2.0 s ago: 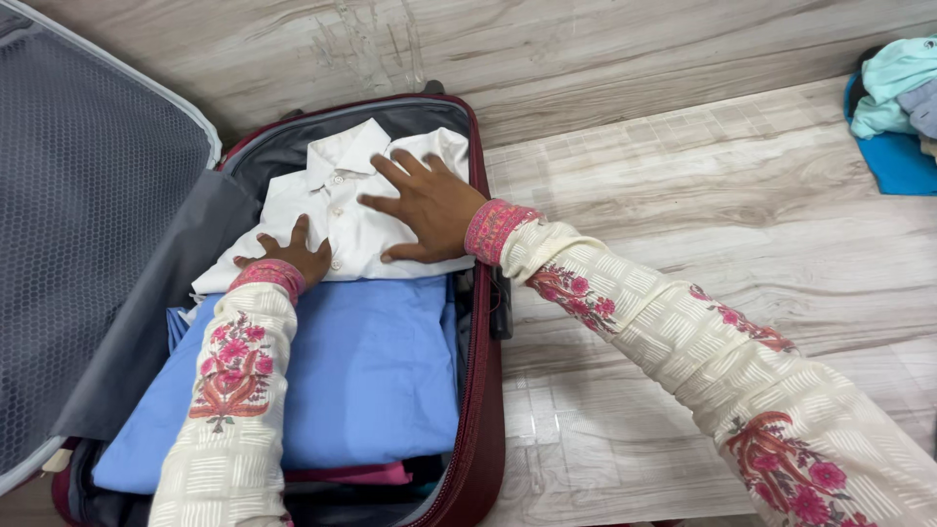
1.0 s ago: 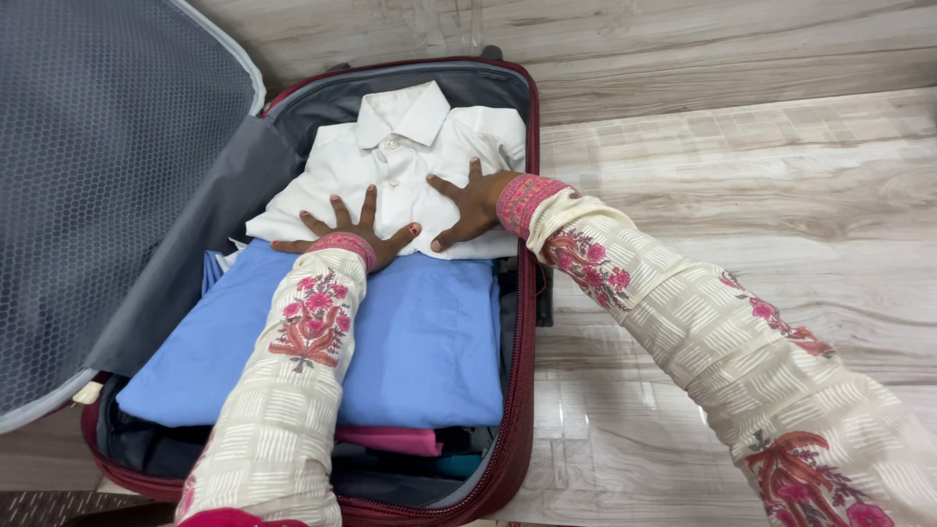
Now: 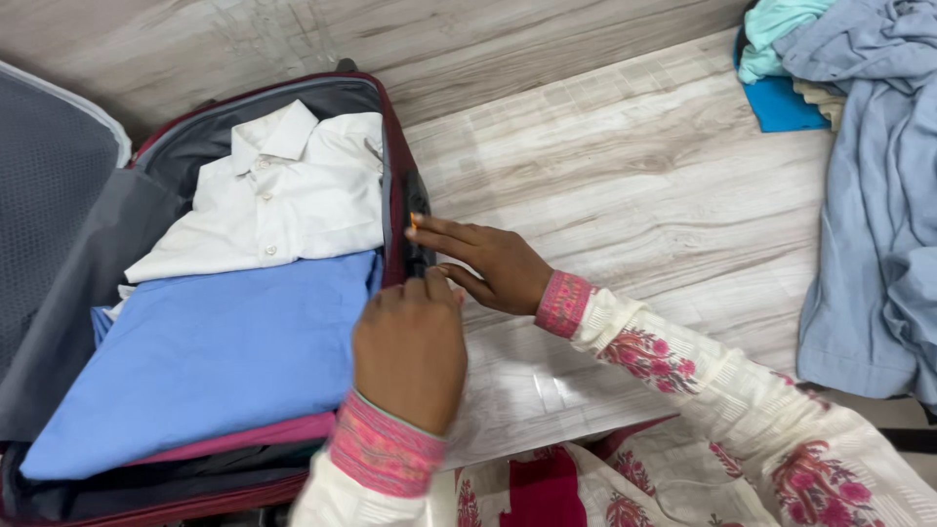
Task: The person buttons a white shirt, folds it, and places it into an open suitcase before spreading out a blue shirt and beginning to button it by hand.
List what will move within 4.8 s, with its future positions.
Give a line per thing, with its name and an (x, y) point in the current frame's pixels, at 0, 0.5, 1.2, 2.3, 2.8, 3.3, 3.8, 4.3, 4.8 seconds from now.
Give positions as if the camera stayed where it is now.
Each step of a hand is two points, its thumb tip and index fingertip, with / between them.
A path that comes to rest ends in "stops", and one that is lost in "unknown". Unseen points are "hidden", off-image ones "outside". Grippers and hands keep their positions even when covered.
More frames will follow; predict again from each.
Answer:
light blue button-up shirt: (883, 205) (883, 205) outside (915, 177) (883, 202) (820, 310) (673, 456) (789, 359) (642, 290)
left hand: (459, 302)/(435, 300) (742, 286)/(716, 239) (866, 201)/(829, 173) (759, 159)/(727, 151) (757, 185)/(741, 171) (679, 299)/(675, 271) (570, 457)/(563, 403) (437, 252)/(378, 160) (592, 245)/(564, 204)
right hand: (449, 271)/(424, 242) (786, 192)/(784, 191) (886, 129)/(928, 128) (902, 147)/(866, 144) (810, 168)/(821, 145) (753, 324)/(754, 293) (659, 449)/(633, 418) outside (662, 235)/(689, 174)

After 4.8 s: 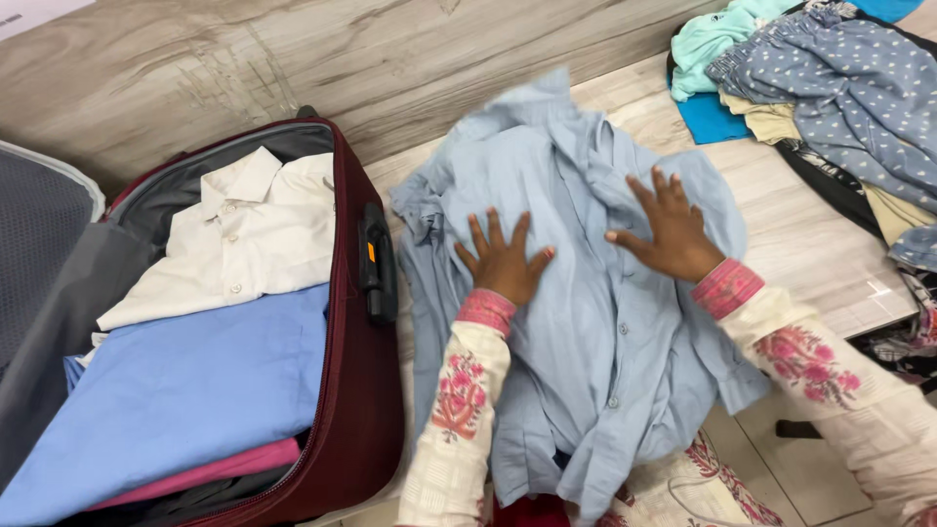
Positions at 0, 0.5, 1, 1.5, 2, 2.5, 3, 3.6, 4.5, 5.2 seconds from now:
light blue button-up shirt: (578, 293) (576, 289) (595, 294) (601, 295) (592, 295) (594, 298) (586, 304) (585, 299) (598, 298) (593, 304)
left hand: (550, 254)/(523, 217) (578, 285)/(552, 246) (571, 278)/(547, 241) (572, 279)/(548, 242) (503, 289)/(509, 279) (457, 407)/(423, 387) (482, 423)/(449, 396) (464, 418)/(431, 373) (466, 369)/(431, 345) (524, 395)/(479, 340)
right hand: (615, 242)/(637, 183) (637, 251)/(637, 225) (775, 267)/(760, 252) (686, 199)/(695, 182) (536, 269)/(524, 235) (549, 263)/(541, 230) (533, 267)/(530, 261) (594, 201)/(585, 205) (656, 197)/(643, 206) (640, 231)/(637, 235)

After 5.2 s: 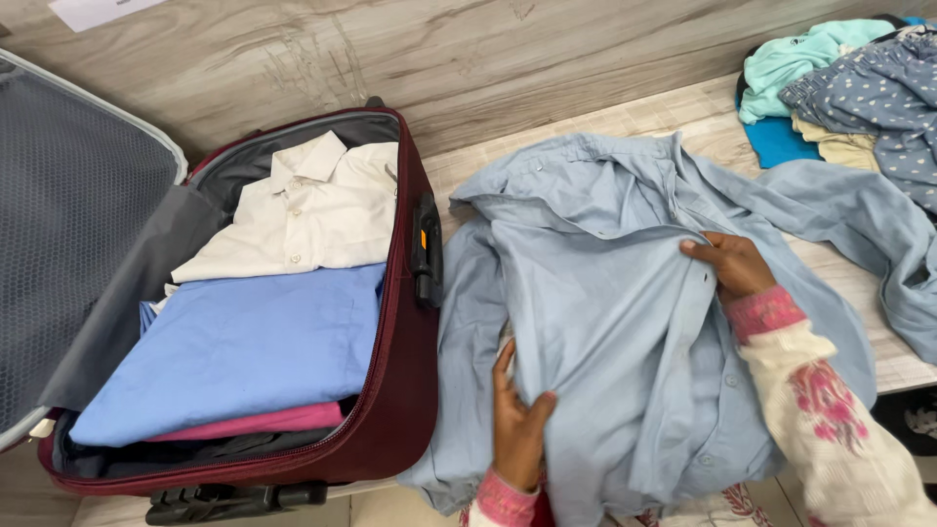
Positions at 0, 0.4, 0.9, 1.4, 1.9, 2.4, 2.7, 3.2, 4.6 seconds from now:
light blue button-up shirt: (630, 315) (617, 339) (601, 333) (603, 314) (604, 307) (609, 310) (608, 306) (615, 311) (604, 309)
left hand: (552, 395)/(512, 337) (493, 410)/(473, 396) (557, 272)/(528, 233) (510, 203)/(479, 206) (471, 198)/(450, 171) (588, 208)/(560, 165) (581, 200)/(560, 171) (558, 203)/(547, 220) (558, 249)/(531, 227)
right hand: (685, 247)/(681, 251) (671, 331)/(676, 331) (646, 200)/(663, 196) (641, 188)/(672, 178) (653, 188)/(651, 165) (643, 193)/(640, 177) (647, 160)/(634, 134) (651, 205)/(650, 167) (574, 237)/(582, 215)

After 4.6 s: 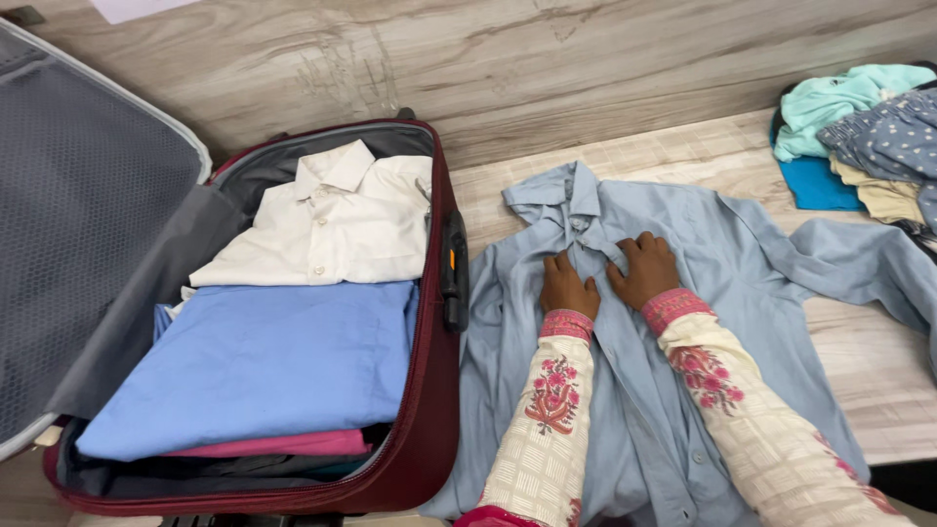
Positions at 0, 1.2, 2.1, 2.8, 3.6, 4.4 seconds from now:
light blue button-up shirt: (637, 344) (646, 345) (645, 383) (626, 353) (642, 377) (643, 373)
left hand: (592, 278)/(564, 253) (598, 258)/(557, 223) (532, 284)/(515, 276) (481, 287)/(475, 261) (580, 278)/(570, 275) (585, 268)/(569, 261)
right hand: (610, 266)/(620, 245) (603, 253)/(615, 240) (654, 269)/(683, 262) (578, 155)/(586, 118) (602, 265)/(595, 247) (646, 215)/(646, 206)

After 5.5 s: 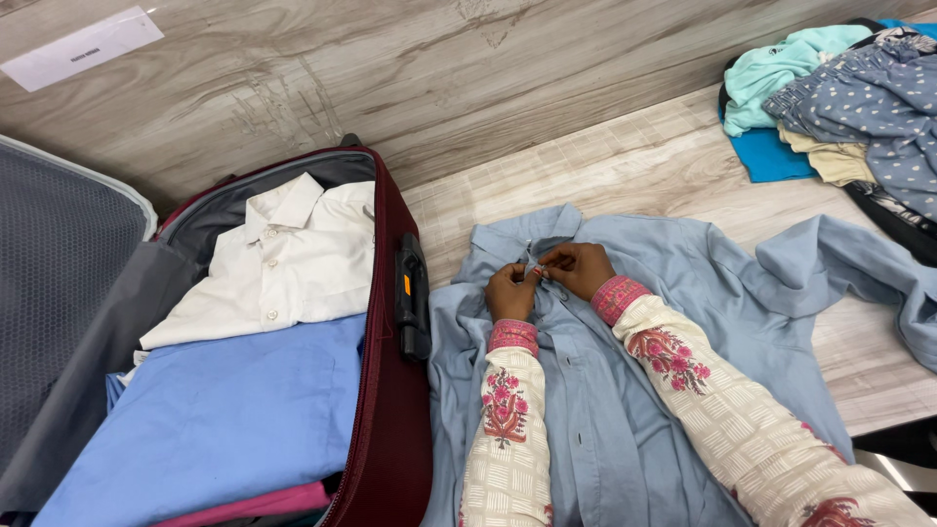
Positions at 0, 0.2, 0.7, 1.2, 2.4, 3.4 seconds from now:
left hand: (537, 268)/(530, 270) (539, 270)/(532, 271) (536, 264)/(530, 268) (538, 287)/(542, 271) (528, 263)/(523, 261) (540, 265)/(534, 261)
right hand: (547, 272)/(544, 261) (548, 271)/(547, 262) (569, 256)/(567, 252) (558, 265)/(558, 257) (556, 264)/(553, 255) (546, 266)/(550, 258)

